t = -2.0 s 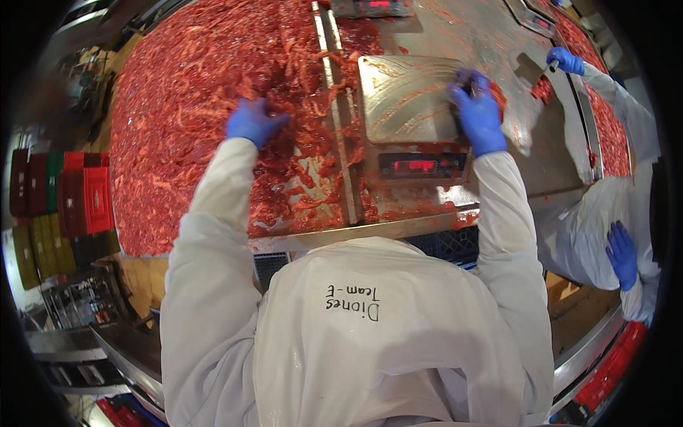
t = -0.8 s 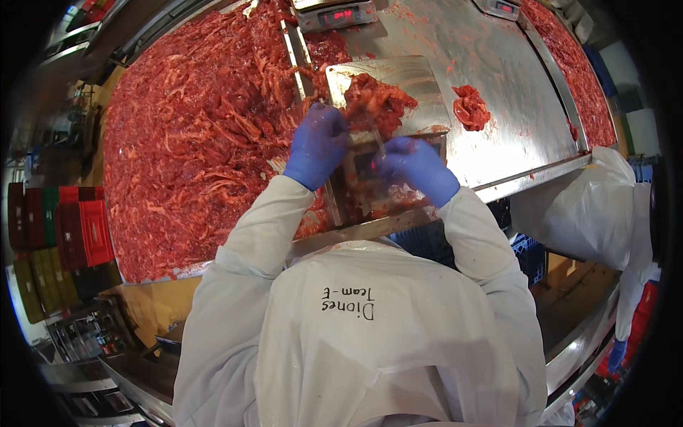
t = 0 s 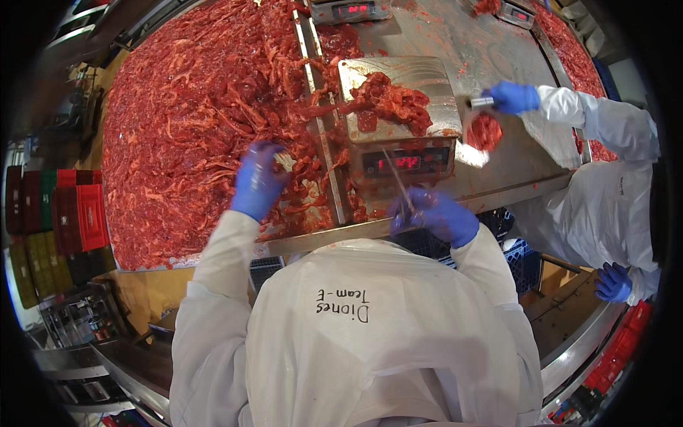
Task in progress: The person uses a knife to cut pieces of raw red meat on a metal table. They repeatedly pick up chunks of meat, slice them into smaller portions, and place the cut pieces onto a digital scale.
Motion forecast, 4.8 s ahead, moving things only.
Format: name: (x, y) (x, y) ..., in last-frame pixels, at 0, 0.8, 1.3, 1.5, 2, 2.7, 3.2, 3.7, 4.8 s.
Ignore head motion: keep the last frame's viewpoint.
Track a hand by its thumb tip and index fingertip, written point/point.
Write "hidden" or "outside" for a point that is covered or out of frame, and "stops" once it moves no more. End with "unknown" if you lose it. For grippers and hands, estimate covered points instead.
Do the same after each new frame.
knife: (399, 181) (365, 137) (460, 155) (427, 91) (442, 171) (489, 165) (398, 154) (406, 172) (362, 204)
left hand: (285, 173)/(283, 153) (329, 169)/(325, 159) (289, 104)/(275, 71) (389, 119)/(398, 83) (322, 238)/(314, 233) (295, 117)/(292, 95) (330, 142)/(332, 112) (370, 112)/(376, 102) (328, 190)/(327, 187)
right hand: (407, 209)/(393, 202) (376, 156)/(365, 165) (460, 166)/(454, 152) (413, 127)/(407, 113) (422, 203)/(419, 188) (462, 183)/(463, 170) (388, 186)/(384, 173) (397, 205)/(392, 189) (370, 229)/(369, 228)

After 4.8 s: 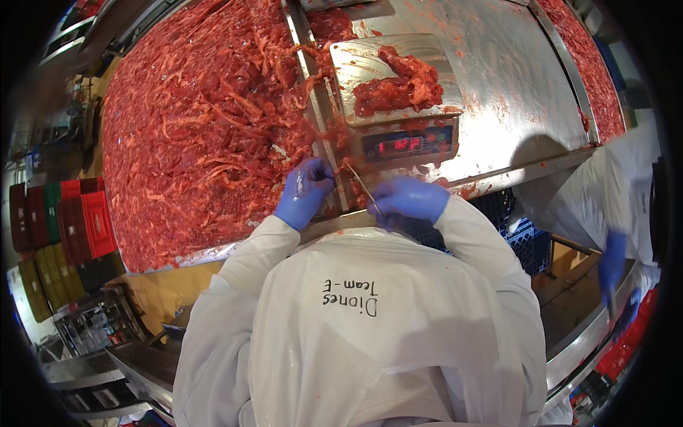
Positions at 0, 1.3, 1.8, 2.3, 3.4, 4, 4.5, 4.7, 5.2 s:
knife: (365, 190) hidden (457, 65) (416, 158) (397, 133) (450, 177) (467, 105) (425, 106) (368, 116)
portion of raw red meat: (400, 85) (409, 76) (488, 90) (488, 90) hidden hidden hidden hidden hidden
portion of raw red meat: hidden hidden (268, 139) (298, 142) (391, 78) stops
left hand: (330, 178)/(328, 174) (271, 93)/(261, 72) (277, 154)/(266, 147) (302, 153)/(290, 130) (319, 128)/(319, 114) (265, 162)/(263, 153) (305, 135)/(310, 129) (331, 104)/(330, 96) (346, 146)/(348, 142)
right hand: (375, 215)/(373, 214) (356, 103)/(359, 78) (436, 82)/(452, 69) (407, 186)/(413, 160) (399, 145)/(385, 157) (447, 190)/(445, 172) (439, 144)/(428, 128) (406, 127)/(405, 112) (376, 136)/(368, 142)

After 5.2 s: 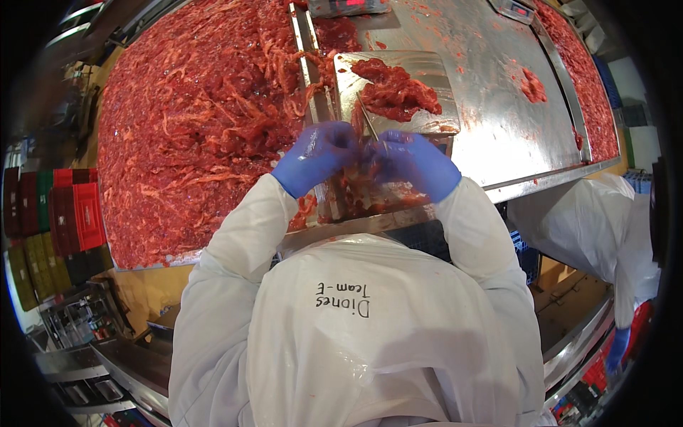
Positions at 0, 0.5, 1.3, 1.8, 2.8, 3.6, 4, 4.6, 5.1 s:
knife: (370, 126) (369, 200) (433, 151) (474, 118) hidden (443, 146) (471, 146) (456, 110) (484, 133)
portion of raw red meat: (396, 91) (396, 91) (414, 99) (481, 103) (481, 103) (481, 103) hidden hidden hidden
portion of raw red meat: hidden hidden hidden (326, 107) (405, 99) (405, 99) (405, 99) (412, 93) (491, 105)
left hand: (346, 154)/(349, 150) (255, 139)/(255, 121) (275, 127)/(269, 100) (333, 92)/(326, 84) (244, 168)/(240, 153) (310, 194)/(311, 189) (306, 116)/(307, 103) (321, 124)/(321, 104) (312, 186)/(314, 183)
right hand: (378, 146)/(368, 152) (385, 217)/(381, 209) (354, 132)/(353, 100) (441, 130)/(447, 110) (407, 215)/(401, 203) (418, 174)/(419, 156) (441, 171)/(441, 153) (427, 126)/(429, 110) (356, 167)/(352, 148)

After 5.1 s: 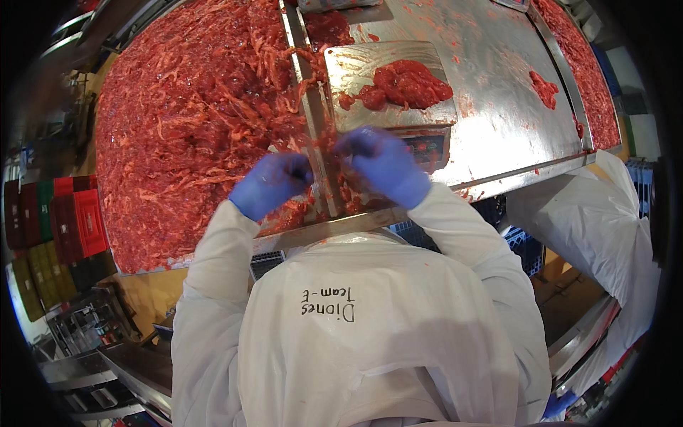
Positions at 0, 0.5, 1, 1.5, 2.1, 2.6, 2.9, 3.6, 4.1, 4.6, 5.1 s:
knife: (481, 123) (503, 142) (324, 171) (452, 136) (401, 178) (400, 176) (399, 176) (412, 173) (424, 182) (468, 169) (436, 67)
portion of raw red meat: hidden hidden hidden hidden (293, 123) (326, 91) (413, 84) (396, 93) (392, 90) (392, 90) (384, 71)
left hand: (307, 185)/(309, 182) (270, 132)/(269, 114) (306, 99)/(300, 62) (256, 172)/(244, 163) (290, 132)/(281, 112) (327, 100)/(327, 91) (398, 86)/(404, 64) (373, 129)/(375, 120) (296, 219)/(296, 215) (272, 113)/(275, 95) (300, 93)/(302, 84)
right hand: (351, 163)/(345, 145) (477, 156)/(480, 145) (338, 155)/(330, 125) (421, 148)/(429, 121) (397, 194)/(404, 171) (399, 193)/(405, 173) (399, 193)/(405, 173) (403, 189)/(412, 169) (414, 191)/(418, 172) (448, 180)/(449, 166) (400, 98)/(400, 81)

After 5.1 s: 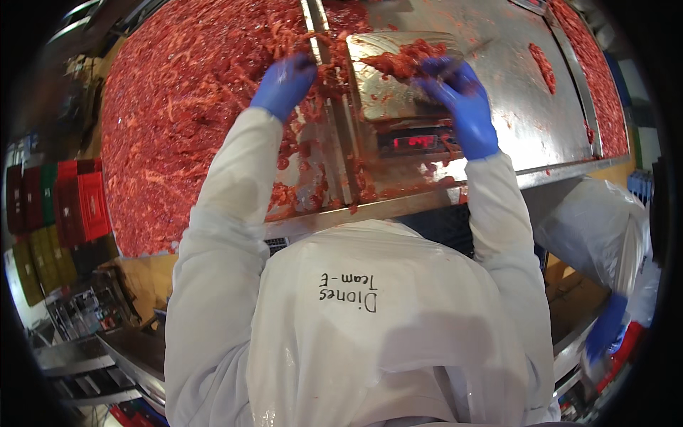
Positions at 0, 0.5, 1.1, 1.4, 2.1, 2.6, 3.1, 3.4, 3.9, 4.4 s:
knife: (461, 62) (426, 152) (492, 131) (440, 78) (494, 117) (459, 154) (427, 165) (424, 140) (387, 113) (476, 134)
portion of raw red meat: (409, 61) (419, 68) (419, 68) (437, 62) (521, 168) (521, 168) (521, 168) (521, 168) (521, 168) hidden
portion of raw red meat: hidden hidden hidden hidden hidden (317, 106) (433, 67) (418, 74) stops
left hand: (322, 76)/(324, 68) (343, 181)/(342, 179) (328, 83)/(323, 46) (372, 84)/(373, 40) (216, 129)/(206, 125) (320, 122)/(317, 111) (432, 69)/(429, 57) (378, 87)/(376, 75) (368, 145)/(366, 137) (318, 76)/(324, 58)
right hand: (425, 88)/(425, 72) (431, 178)/(417, 160) (473, 153)/(471, 138) (405, 116)/(401, 93) (467, 129)/(471, 116) (438, 171)/(452, 145) (418, 188)/(429, 162) (417, 161)/(413, 148) (394, 139)/(384, 141) (456, 159)/(441, 143)

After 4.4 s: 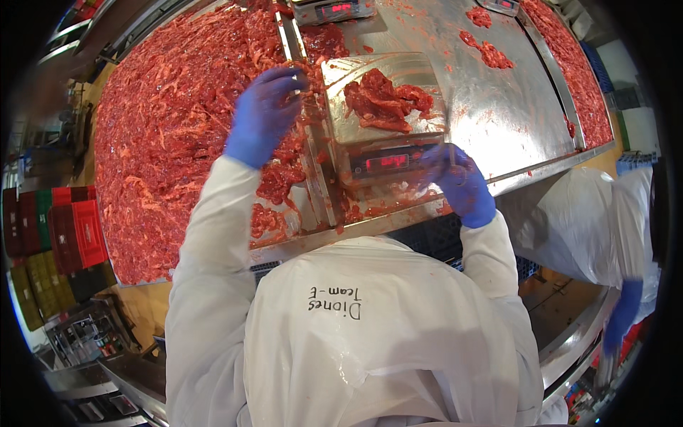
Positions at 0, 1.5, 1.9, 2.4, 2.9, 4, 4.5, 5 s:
knife: (450, 147) (377, 110) (365, 92) (378, 140) (350, 184) (422, 115) (417, 176) (415, 173)
portion of raw red meat: hidden hidden hidden hidden hidden hidden (308, 130) (400, 99)
left hand: (296, 104)/(301, 87) (354, 142)/(356, 133) (345, 142)/(348, 131) (269, 146)/(266, 137) (245, 134)/(242, 126) (201, 140)/(183, 131) (307, 137)/(302, 130) (343, 107)/(348, 84)
right hand: (432, 173)/(418, 160) (383, 131)/(381, 138) (369, 110)/(366, 116) (370, 167)/(359, 166) (363, 204)/(356, 203) (399, 139)/(405, 109) (406, 195)/(412, 178) (406, 196)/(413, 178)

